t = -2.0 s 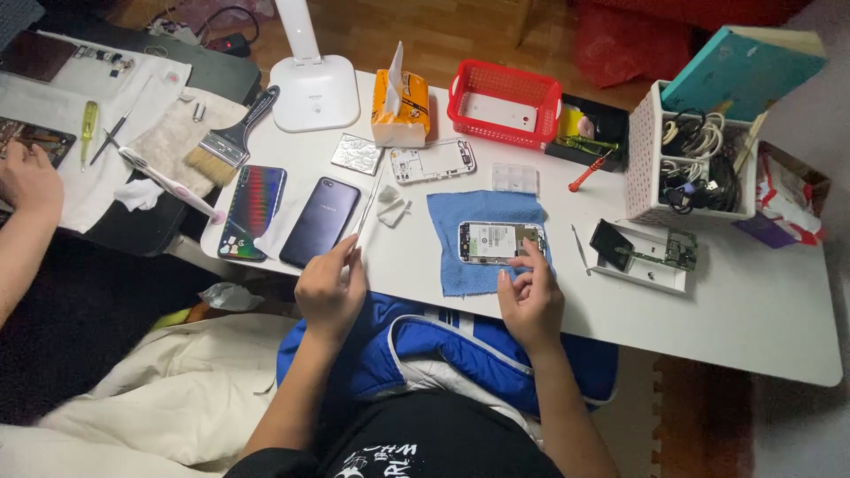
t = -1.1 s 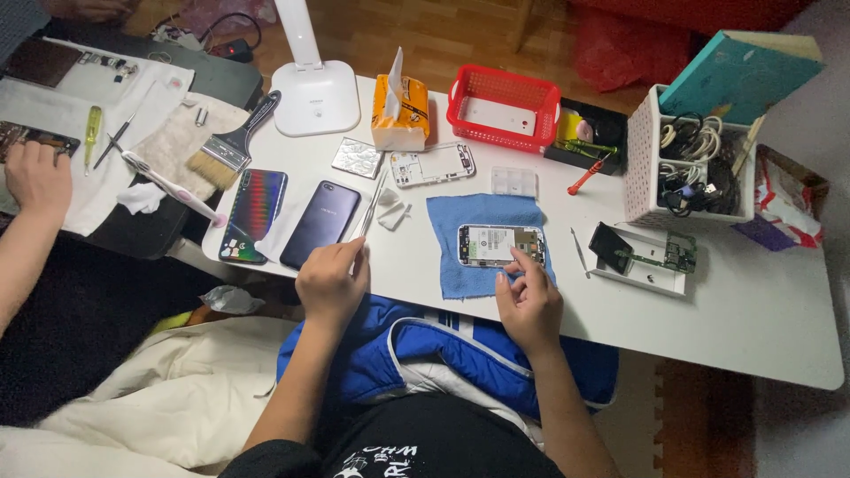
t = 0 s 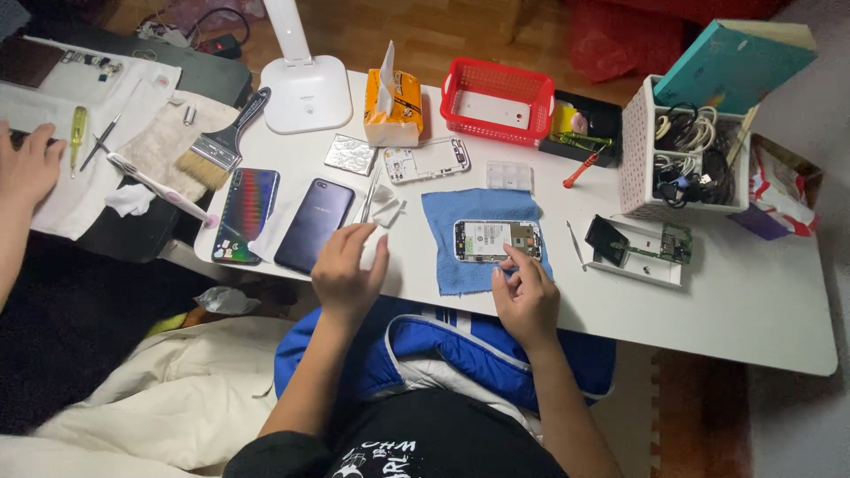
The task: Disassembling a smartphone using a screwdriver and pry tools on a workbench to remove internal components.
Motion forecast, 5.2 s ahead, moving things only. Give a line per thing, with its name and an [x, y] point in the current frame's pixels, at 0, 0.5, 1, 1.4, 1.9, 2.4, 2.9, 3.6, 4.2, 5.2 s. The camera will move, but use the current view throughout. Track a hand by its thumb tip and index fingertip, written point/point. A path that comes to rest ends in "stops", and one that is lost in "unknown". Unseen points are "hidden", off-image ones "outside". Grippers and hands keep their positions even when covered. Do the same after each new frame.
red screwdriver: [582, 169] [582, 169] [582, 169] [582, 169] [582, 169] [594, 165] [597, 167] [587, 177] [576, 188] [559, 201]
left hand: [381, 236]/[376, 226] [448, 264]/[442, 240] stops
right hand: [499, 270]/[506, 249] [498, 269]/[499, 255] [497, 268]/[492, 261] [520, 259]/[520, 247] [553, 184]/[573, 150] [569, 182]/[597, 143] [574, 178]/[590, 154] [577, 167]/[585, 159] [582, 169]/[553, 183] [555, 176]/[552, 205]

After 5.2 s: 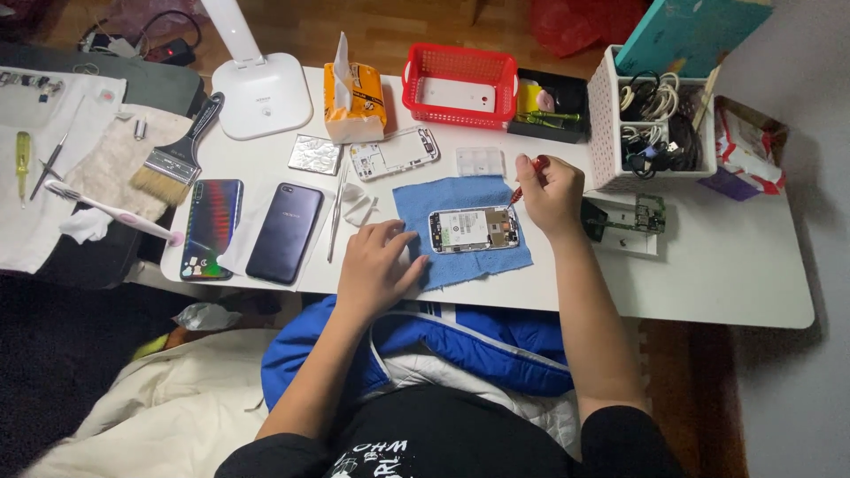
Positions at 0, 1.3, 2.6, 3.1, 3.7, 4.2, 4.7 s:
red screwdriver: [527, 181] [546, 149] stops
left hand: [422, 257]/[414, 235] [419, 255]/[414, 236] [419, 256]/[414, 236] [419, 256]/[413, 236] [423, 248]/[404, 215] [406, 207]/[385, 184] [400, 200]/[392, 171]
right hand: [522, 155]/[522, 185] [546, 154]/[546, 133] [547, 152]/[556, 133] [555, 150]/[575, 127] [475, 190]/[473, 171] [480, 189]/[480, 168] [480, 189]/[482, 163]

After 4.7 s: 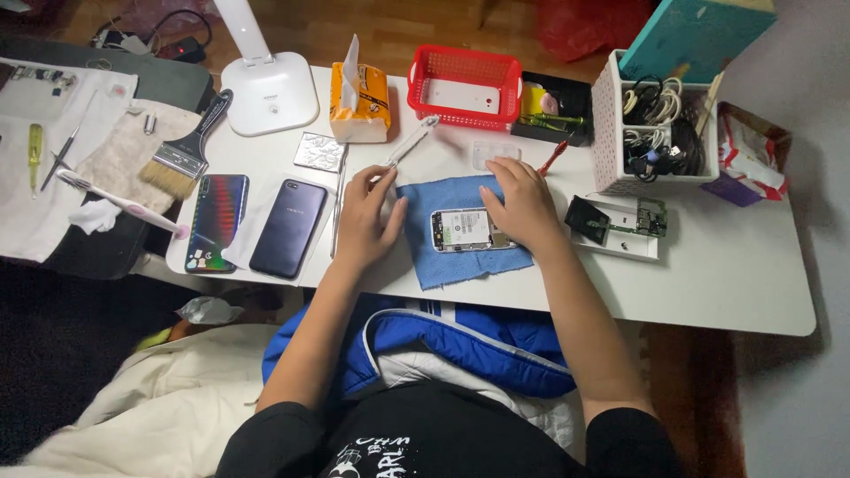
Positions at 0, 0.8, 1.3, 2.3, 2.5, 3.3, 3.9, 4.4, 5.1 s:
white phone midframe: [404, 149] [400, 156] [380, 147] [395, 151] [393, 149] [407, 160] [413, 160] [412, 168] [408, 168]
green circuit board: [647, 219] [647, 219] [647, 219] [647, 219] [647, 219] [651, 221] [685, 229] [533, 223] [506, 227]
left hand: [403, 198]/[396, 170] [380, 192]/[385, 167] [373, 190]/[359, 152] [378, 195]/[377, 171] [369, 189]/[377, 175] [379, 195]/[388, 170] [389, 204]/[395, 181] [390, 208]/[395, 186] [440, 250]/[442, 224]
right hand: [483, 190]/[486, 164] [483, 192]/[487, 163] [484, 193]/[485, 163] [550, 267]/[548, 250] [648, 277]/[644, 265] [635, 218]/[673, 225] [666, 227]/[696, 230] [521, 225]/[549, 213] [494, 230]/[523, 221]

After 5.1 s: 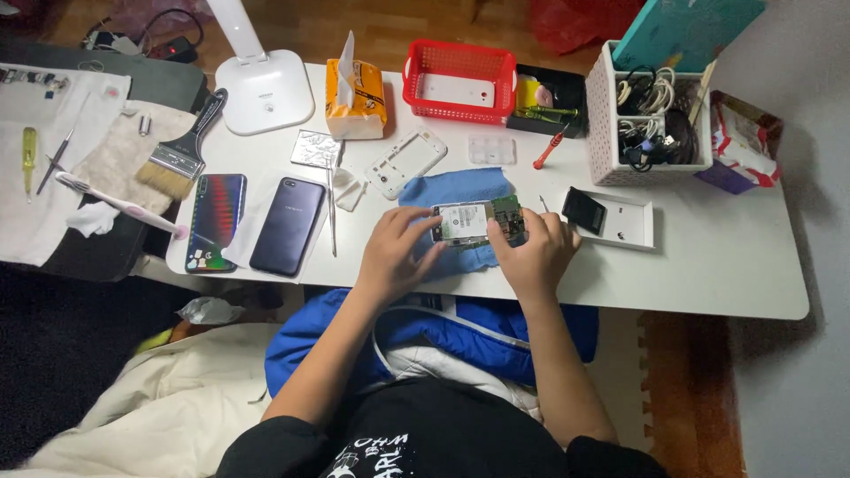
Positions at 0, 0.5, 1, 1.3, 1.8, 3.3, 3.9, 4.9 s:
green circuit board: [505, 219] [528, 214] [509, 224] [503, 223] [501, 224] [501, 220] stops
left hand: [441, 243]/[442, 218] [446, 245]/[445, 225] [443, 244]/[439, 225] [445, 248]/[443, 233] [441, 244]/[445, 238] [441, 238]/[443, 236] [444, 241]/[448, 235] [455, 248]/[458, 234]
right hand: [493, 223]/[522, 213] [516, 217]/[538, 208] [495, 222]/[523, 211] [490, 224]/[520, 208] [488, 223]/[520, 207] [487, 221]/[513, 203] [486, 226]/[512, 205] [534, 215]/[525, 207]

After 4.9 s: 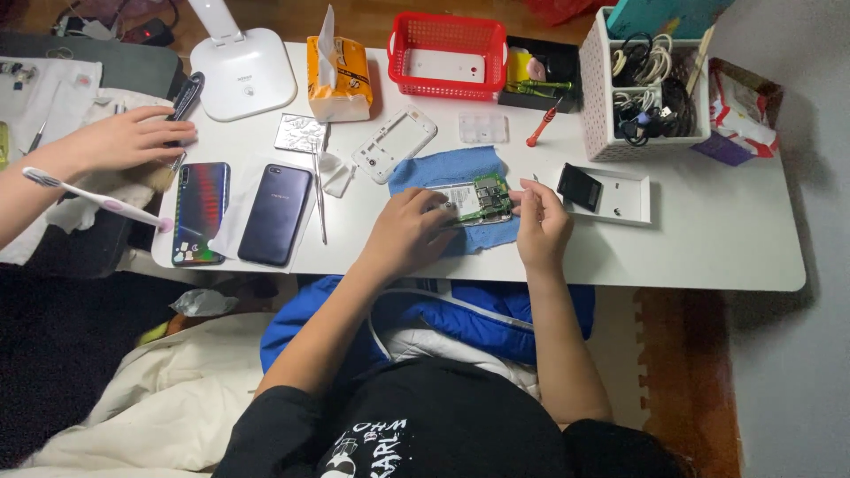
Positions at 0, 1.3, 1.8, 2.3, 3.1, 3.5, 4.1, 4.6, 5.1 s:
left hand: [449, 230]/[451, 216] [485, 211]/[489, 177] [486, 210]/[487, 176] [489, 214]/[493, 179] [491, 211]/[497, 185] [491, 213]/[492, 184] stops
right hand: [529, 193]/[520, 185] [517, 207]/[511, 207] [506, 215]/[503, 213] [510, 219]/[505, 214] [512, 216]/[510, 212] [522, 214]/[517, 209] stops

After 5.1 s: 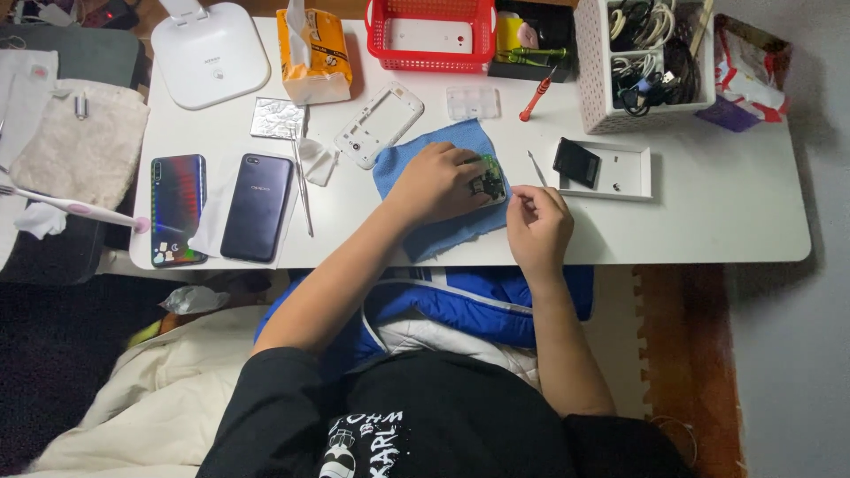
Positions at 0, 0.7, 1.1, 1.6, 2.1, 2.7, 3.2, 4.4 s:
green circuit board: [486, 179] [488, 177] [487, 177] [487, 179] [486, 180] [483, 181] [477, 163] [477, 159]
left hand: [486, 201]/[482, 172] [486, 196]/[485, 165] [483, 195]/[482, 160] [483, 199]/[484, 166] [459, 181]/[467, 132] [419, 226]/[423, 206] stops
right hand: [517, 197]/[512, 192] [514, 198]/[509, 193] [517, 198]/[511, 192] [524, 197]/[515, 190] [522, 197]/[517, 185] [512, 182]/[497, 155] [506, 152]/[490, 127] [480, 144]/[480, 123]

